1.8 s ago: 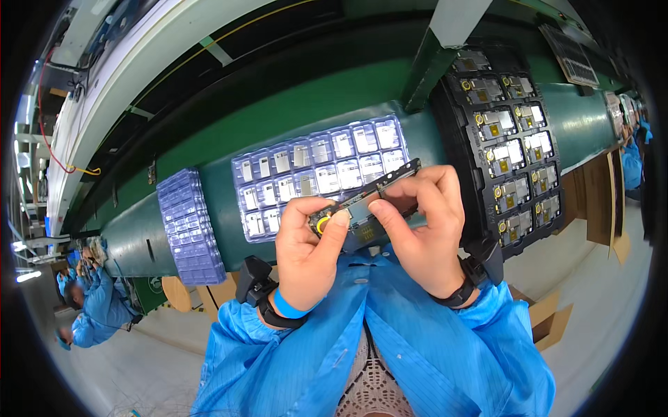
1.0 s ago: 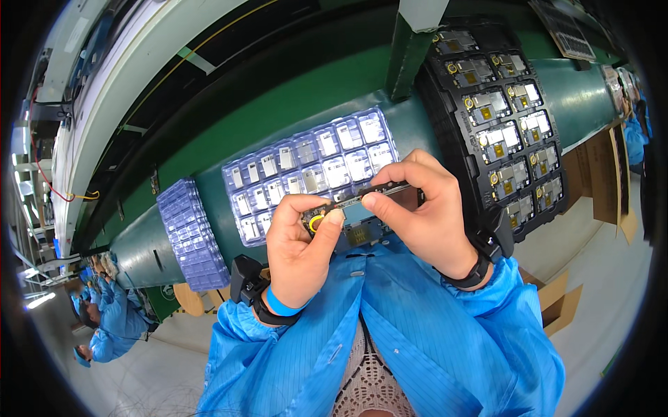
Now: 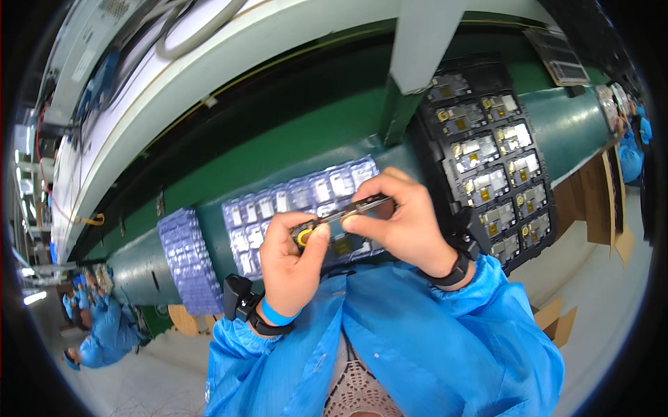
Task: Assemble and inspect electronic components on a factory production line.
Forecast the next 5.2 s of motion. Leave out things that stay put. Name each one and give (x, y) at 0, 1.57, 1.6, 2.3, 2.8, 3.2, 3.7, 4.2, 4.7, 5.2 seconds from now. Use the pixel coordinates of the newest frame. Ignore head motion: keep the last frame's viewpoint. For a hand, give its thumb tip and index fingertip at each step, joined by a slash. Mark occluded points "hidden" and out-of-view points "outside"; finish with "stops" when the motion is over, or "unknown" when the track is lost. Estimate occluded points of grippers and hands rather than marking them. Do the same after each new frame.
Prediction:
circuit board with yellow ring: (343, 221) (477, 77) stops
left hand: (324, 232)/(313, 219) (299, 224)/(296, 214) (300, 225)/(298, 215) (286, 247)/(269, 221) (277, 234)/(259, 208) (417, 290)/(438, 274) (468, 278)/(489, 264) stops
right hand: (353, 220)/(359, 201) (473, 78)/(483, 68) (470, 82)/(480, 70) (537, 264)/(533, 258) (461, 285)/(457, 281) (461, 262)/(455, 254) (458, 291)/(467, 279) (449, 294)/(466, 279) (461, 287)/(461, 265) (460, 281)/(462, 269)

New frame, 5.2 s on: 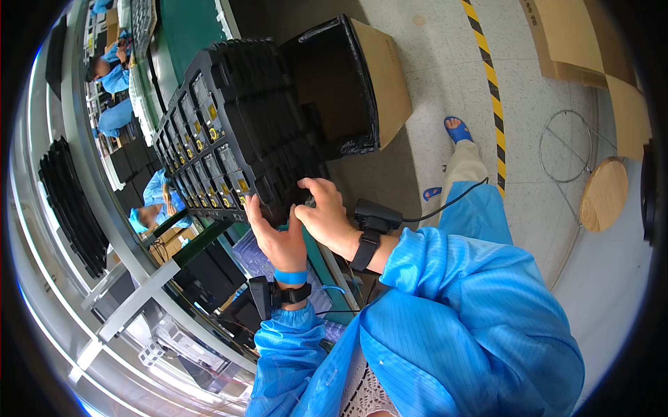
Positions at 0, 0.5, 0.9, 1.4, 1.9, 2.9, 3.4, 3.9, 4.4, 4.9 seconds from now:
circuit board with yellow ring: hidden hidden hidden hidden hidden (277, 312) (288, 283) (277, 303) (267, 335) (270, 343)
left hand: (291, 211)/(253, 196) (291, 211)/(253, 197) (291, 211)/(255, 196) (292, 211)/(256, 198) (297, 206)/(261, 194) (304, 324)/(306, 327) (295, 279)/(303, 288) (285, 307)/(286, 305) (279, 337)/(277, 331) (282, 346)/(277, 338)
right hand: (302, 208)/(305, 184) (302, 193)/(307, 174) (308, 197)/(305, 176) (312, 188)/(317, 166) (332, 173)/(326, 154) (303, 285)/(304, 283) (289, 304)/(290, 301) (274, 283)/(269, 276) (280, 274)/(275, 272) (276, 272)/(271, 269)

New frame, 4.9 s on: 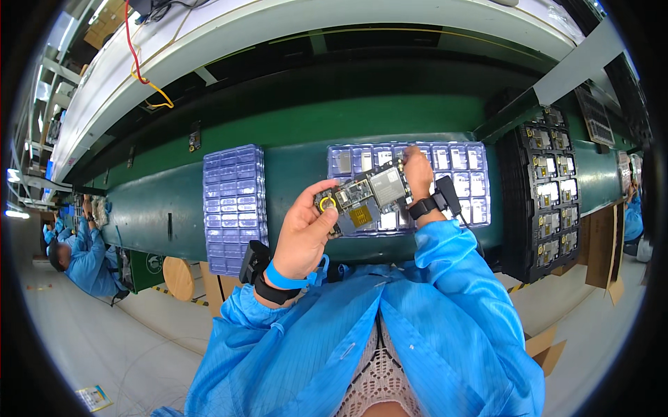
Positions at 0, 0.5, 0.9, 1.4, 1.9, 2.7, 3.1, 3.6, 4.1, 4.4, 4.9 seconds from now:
circuit board with yellow ring: (364, 195) (384, 210) (414, 210) (422, 211) (421, 208) (434, 212) (446, 215) (518, 194) (528, 160) hidden hidden
small metal shield cover: hidden (403, 200) (415, 206) (423, 208) (421, 211) (438, 209) (455, 210) hidden hidden hidden hidden
left hand: (335, 208)/(337, 184) (361, 219)/(364, 196) (394, 216)/(399, 192) (405, 218)/(409, 192) (407, 214)/(402, 202) (422, 215)/(416, 201) (443, 210)/(438, 199) (506, 202)/(497, 189) (317, 216)/(300, 210) (279, 141)/(265, 141) (241, 127)/(223, 130)
right hand: (402, 160)/(407, 153) (414, 206)/(408, 190) (430, 204)/(429, 198) (438, 205)/(438, 199) (434, 210)/(443, 203) (455, 203)/(476, 181) (464, 208)/(474, 196) (517, 201)/(517, 184) (535, 166)/(533, 166) (522, 184)/(522, 180) (516, 231)/(519, 229)

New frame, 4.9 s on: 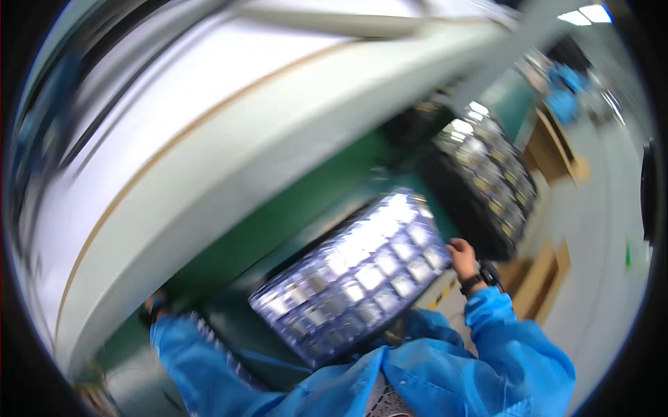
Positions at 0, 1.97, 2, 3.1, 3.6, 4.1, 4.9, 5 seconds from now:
circuit board with yellow ring: hidden (446, 102) (448, 102) (462, 99) (473, 97) hidden hidden hidden
stack of black trays filled with boards: (480, 172) (515, 174) (517, 173) (525, 170) (524, 178) (535, 171) stops
left hand: (160, 278)/(149, 287) (381, 115)/(353, 128) (383, 116)/(356, 130) (399, 113)/(385, 116) (412, 127)/(413, 134) (437, 215)/(424, 210) (367, 354)/(366, 352) (357, 354)/(356, 353)
right hand: (451, 250)/(453, 244) (506, 225)/(500, 223) (509, 226)/(502, 223) (513, 224)/(507, 221) (503, 229)/(498, 224) (457, 264)/(452, 265) (476, 246)/(467, 241) (524, 208)/(521, 192)

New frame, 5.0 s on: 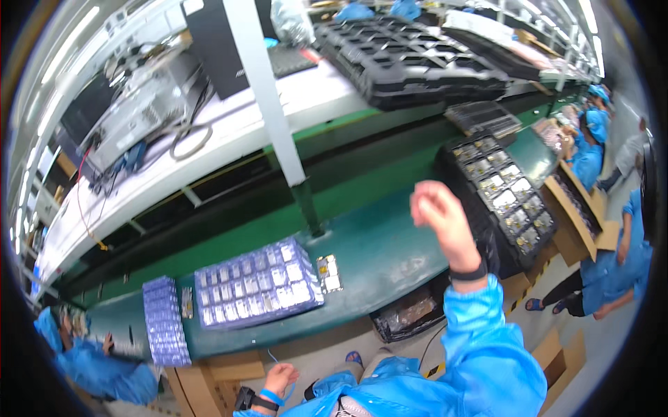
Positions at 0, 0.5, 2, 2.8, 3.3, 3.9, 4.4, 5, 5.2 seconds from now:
circuit board with yellow ring: (329, 273) (329, 273) (329, 273) (329, 273) (335, 263) (455, 291) (447, 290) (436, 291) (441, 288)
black plastic compartment tray: (407, 52) (413, 35) (471, 366) (417, 248) (417, 249) (417, 249) (415, 258) stops
left hand: (293, 367)/(295, 367) (309, 336)/(312, 335) (434, 372)/(449, 348) (384, 325)/(385, 322) (323, 346)/(326, 344) (396, 318)/(393, 320) (407, 314)/(405, 312) stops
right hand: (422, 207)/(422, 193) (433, 79)/(424, 53) outside (439, 322)/(427, 311) (337, 279)/(347, 277) (449, 316)/(445, 317) (444, 299)/(439, 297) (435, 300)/(436, 283) (434, 301)/(446, 282)

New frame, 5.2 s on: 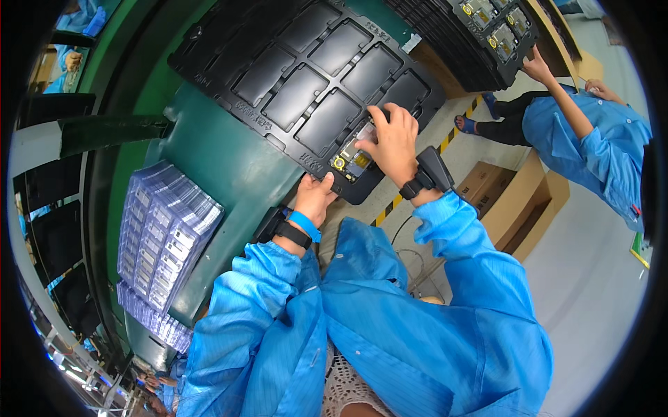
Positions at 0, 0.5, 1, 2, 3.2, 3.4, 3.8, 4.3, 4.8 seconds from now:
circuit board with yellow ring: (356, 154) (354, 158) (352, 157) hidden (195, 276) hidden hidden hidden hidden
circuit board with yellow ring: (142, 289) (142, 289) (142, 289) (147, 279) (112, 319) stops
black plastic compartment tray: (308, 83) (304, 85) (296, 73) (232, 101) stops
small metal shield cover: hidden hidden hidden hidden (135, 243) (98, 276) (108, 304) (113, 302) (117, 302)
left hand: (330, 173)/(330, 169) (327, 180)/(325, 176) (329, 190)/(334, 201) (163, 279)/(154, 289) (130, 331)/(117, 319) (126, 322)/(113, 306) (124, 317)/(108, 297) stops
right hand: (362, 146)/(370, 113) (399, 131)/(425, 127) (398, 120)/(410, 116) (168, 280)/(157, 257) (139, 246)/(135, 239) (97, 275)/(92, 269) (105, 301)/(99, 290) (110, 300)/(107, 290) (112, 299)/(111, 288)

